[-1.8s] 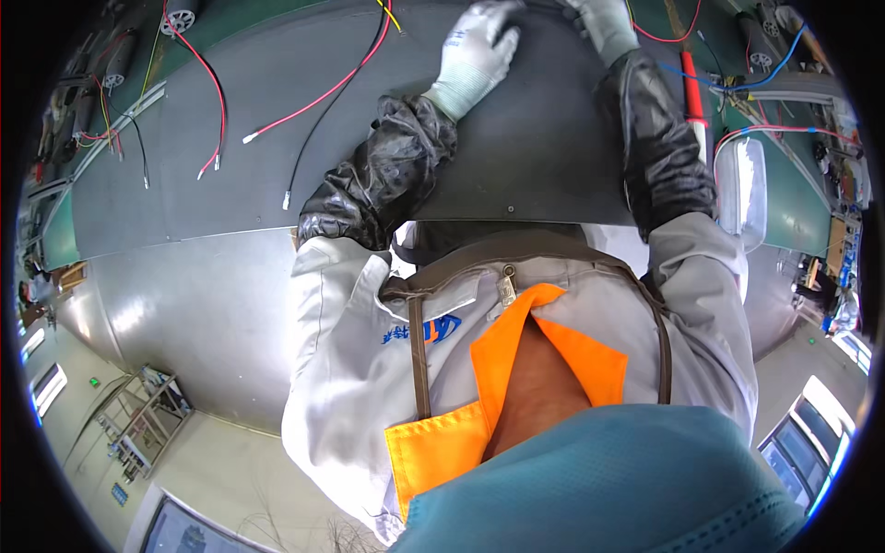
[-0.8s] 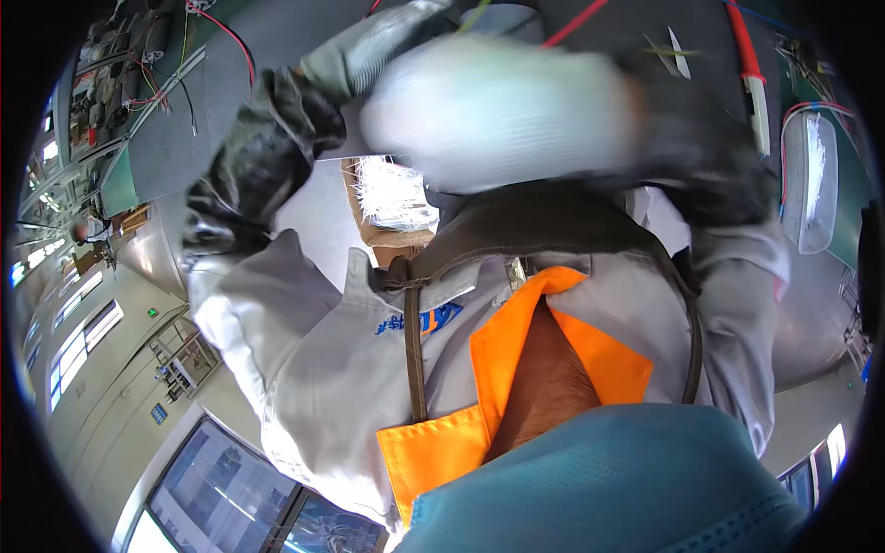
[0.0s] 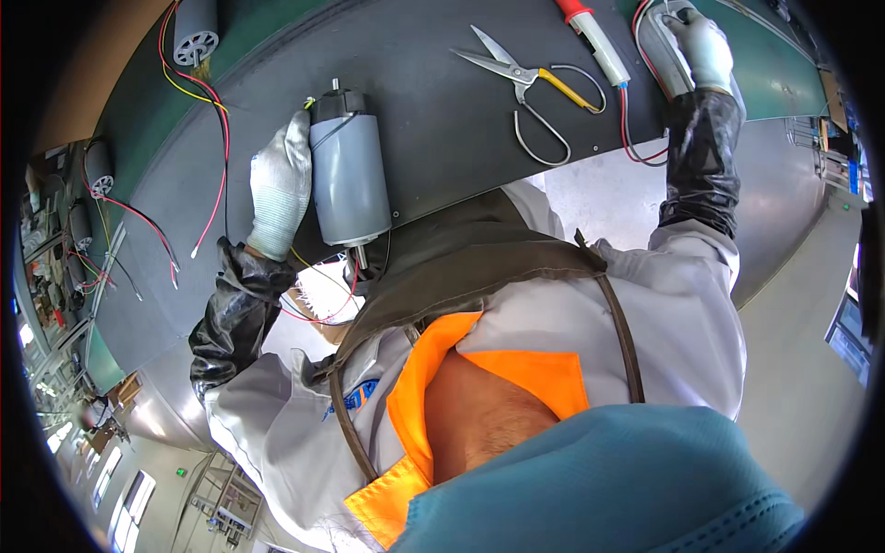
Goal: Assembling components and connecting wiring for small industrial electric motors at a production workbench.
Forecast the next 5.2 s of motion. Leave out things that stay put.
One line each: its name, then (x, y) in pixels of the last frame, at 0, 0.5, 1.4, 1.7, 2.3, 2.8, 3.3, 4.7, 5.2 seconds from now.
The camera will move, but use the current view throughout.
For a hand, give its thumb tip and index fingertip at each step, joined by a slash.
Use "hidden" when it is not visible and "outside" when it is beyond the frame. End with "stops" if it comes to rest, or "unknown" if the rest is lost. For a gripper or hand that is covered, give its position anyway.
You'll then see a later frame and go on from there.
gray electric motor with wires: (348, 169) (356, 177) (368, 176) (364, 180) (377, 176) (375, 176) (382, 179) (401, 170) (355, 181)
yellow-handled scissors: (528, 80) (528, 80) (528, 80) (528, 80) hidden hidden (449, 102) (460, 94) (488, 66)
white zip tie: hidden (542, 93) (355, 106) (359, 105) (384, 86) hidden hidden hidden hidden
left hand: (299, 115)/(300, 130) (305, 131)/(300, 160) (327, 114)/(329, 110) (331, 115)/(329, 106) (359, 91)/(360, 78) (360, 101)/(352, 94) (372, 129)/(372, 115) (336, 34)/(368, 36) (330, 199)/(312, 121)
right hand: (675, 18)/(686, 18) (599, 35)/(574, 15) (358, 78)/(343, 62) (359, 69)/(348, 39) (366, 63)/(364, 56) (416, 29)/(413, 32) (398, 61)/(402, 75) (489, 122)/(470, 66) (501, 102)/(502, 73)

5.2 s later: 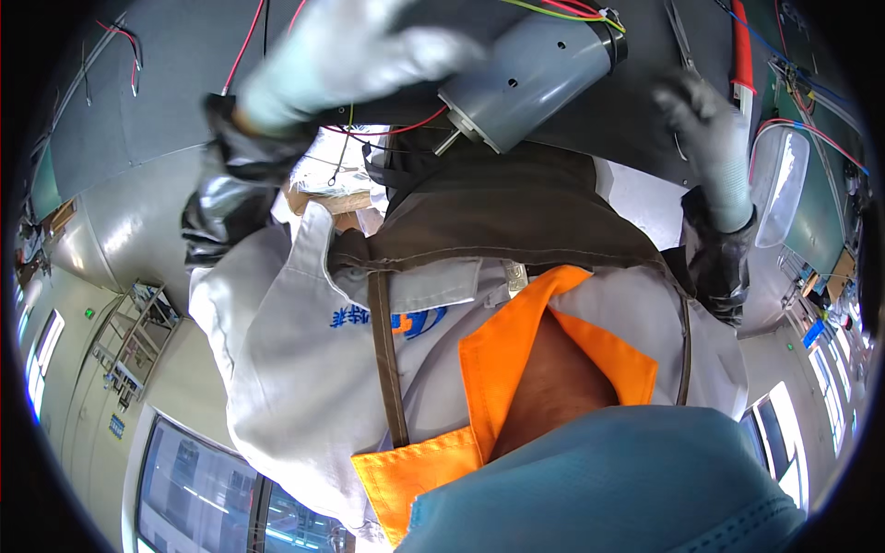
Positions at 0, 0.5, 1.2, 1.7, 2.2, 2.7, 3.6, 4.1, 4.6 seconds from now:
yellow-handled scissors: (687, 69) (732, 109) stops
red and white test probe: (743, 76) (743, 76) (743, 76) (743, 76) (743, 76) (705, 8) (751, 82) (780, 71) (780, 71)
blue test cable with clip: (781, 72) (781, 72) (707, 151) (741, 204) (732, 172) (735, 170) (737, 162) (793, 111) (793, 111)
right hand: (649, 93)/(659, 67) outside (571, 107)/(557, 70) (655, 66)/(687, 8) (632, 48)/outside (718, 50)/(731, 23) (724, 117)/(752, 89) (721, 80)/(719, 69) unknown

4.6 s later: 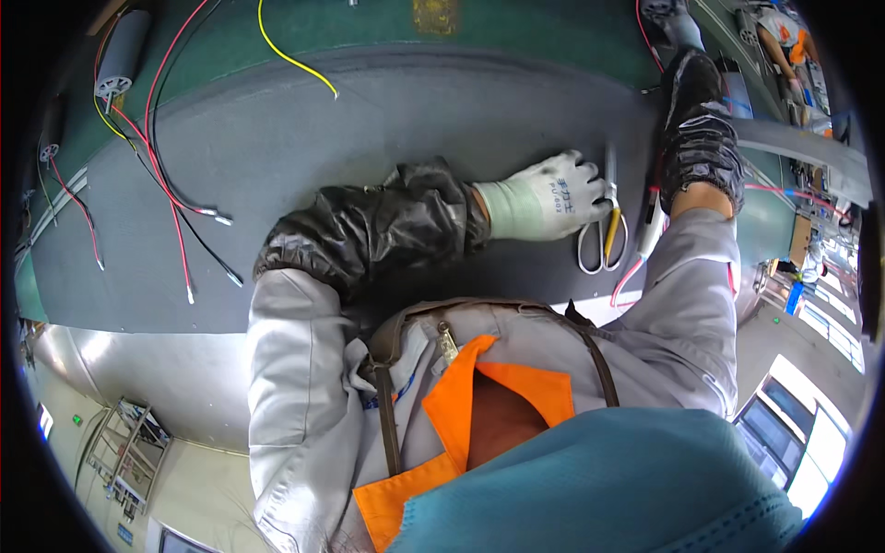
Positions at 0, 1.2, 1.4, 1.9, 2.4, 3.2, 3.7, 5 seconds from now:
gray electric motor with wires: (661, 11) (699, 175) (634, 112) (599, 146) (546, 196) (473, 310) (453, 335) (369, 282)
left hand: (565, 211)/(585, 195) (617, 152)/(647, 99) (595, 86)/(588, 28) (564, 43)/outside (492, 208)/(421, 138) (446, 220)/(444, 166) (440, 204)/(411, 156) (306, 202)/(303, 240)
right hand: outside (654, 33)/(653, 13) (679, 39)/(678, 25) (598, 49)/(599, 31) (503, 162)/(505, 123) (587, 4)/outside unknown

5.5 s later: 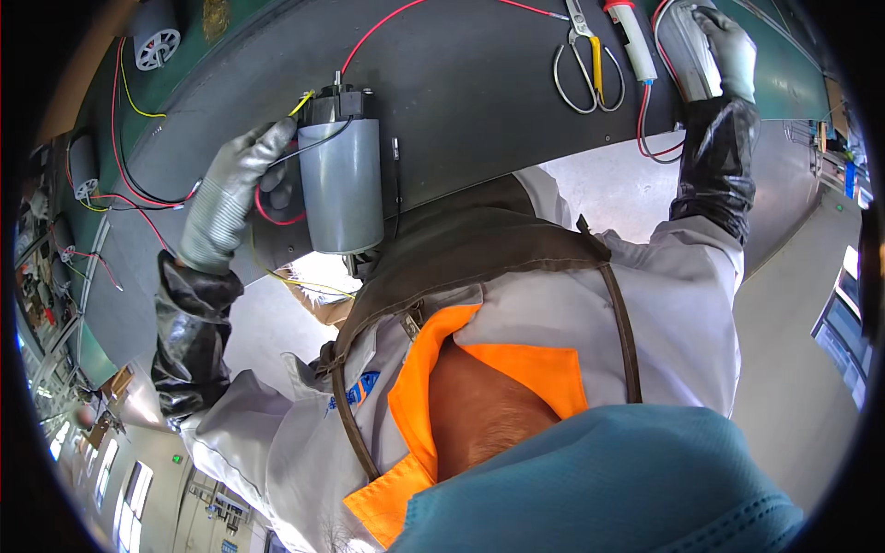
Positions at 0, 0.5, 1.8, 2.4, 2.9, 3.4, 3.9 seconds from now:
gray electric motor with wires: (340, 173) (360, 172) (368, 185) (386, 189) (397, 194) (405, 179) (398, 176)
white zip tie: hidden (519, 46) (345, 120) (394, 109) (410, 115) hidden hidden
left hand: (290, 113)/(299, 147) (319, 137)/(309, 166) (316, 119)/(318, 109) (358, 97)/(354, 91) (381, 105)/(377, 90) (383, 123)/(367, 94) (333, 125)/(321, 115)
right hand: (695, 19)/(699, 15) outside (348, 101)/(330, 85) (377, 89)/(350, 57) (399, 89)/(384, 69) (440, 18)/(438, 25) (419, 28)/(427, 39)

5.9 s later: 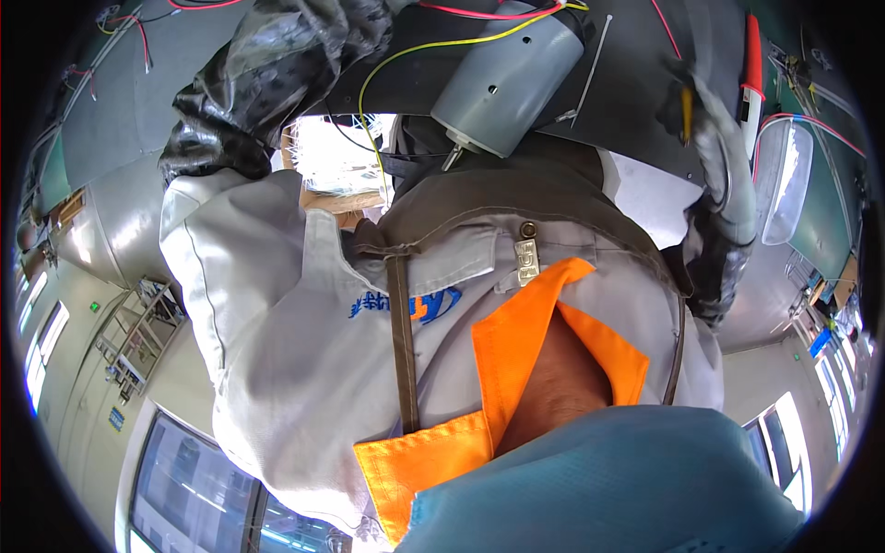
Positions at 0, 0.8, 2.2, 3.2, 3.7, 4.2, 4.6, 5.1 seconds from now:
gray electric motor with wires: (507, 80) (506, 27) hidden hidden hidden hidden hidden hidden
yellow-handled scissors: (684, 97) (736, 77) stops
red and white test probe: (752, 83) (752, 83) (752, 83) (752, 83) (749, 76) outside outside (715, 19)
blue test cable with clip: hidden hidden (747, 147) (683, 123) (698, 117) (749, 130) (755, 137) (758, 138)
left hand: outside (452, 74)/(442, 14) outside outside outside outside outside outside
right hand: (702, 107)/(688, 73) (567, 70)/(551, 71) (630, 44)/outside (582, 15)/outside (749, 106)/(769, 92) outside outside (727, 38)/(729, 28)

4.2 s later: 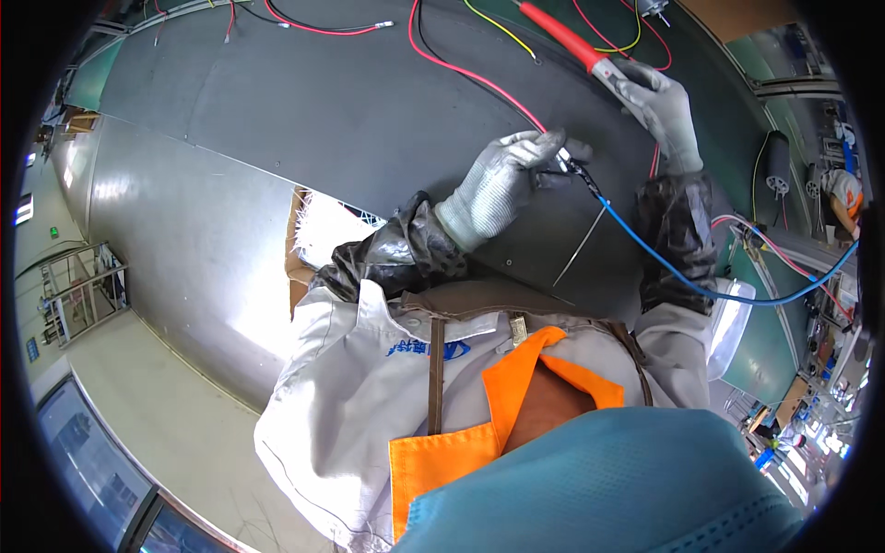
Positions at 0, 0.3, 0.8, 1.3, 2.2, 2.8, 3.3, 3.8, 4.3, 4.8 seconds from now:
gray electric motor with wires: (653, 7) (653, 7) (653, 7) hidden hidden (512, 187) (491, 170) (515, 218) (516, 225) (531, 221)
red and white test probe: (588, 58) (601, 50) (690, 194) (708, 228) stops
blue test cable with clip: (691, 286) (696, 291) (697, 292) (798, 281) stops
white zip tie: (581, 245) (581, 245) (581, 245) (581, 245) (581, 245) (581, 245) (581, 235) (581, 224) (572, 196) (561, 168)
left hand: (551, 132)/(574, 145) (571, 137)/(592, 152) (545, 142)/(568, 152) (488, 99)/(466, 110) (531, 37)/(542, 29) (517, 123)/(526, 88) (522, 102)/(492, 98) (490, 139)/(474, 145) (474, 146)/(484, 170) (528, 149)/(531, 140)
right hand: (620, 83)/(616, 66) (626, 68)/(620, 52) (693, 210)/(698, 200) (643, 208)/(643, 182) (626, 15)/outside (535, 250)/(565, 200) (599, 195)/(608, 201) (638, 194)/(631, 178) (547, 207)/(546, 188) (584, 146)/(584, 122)

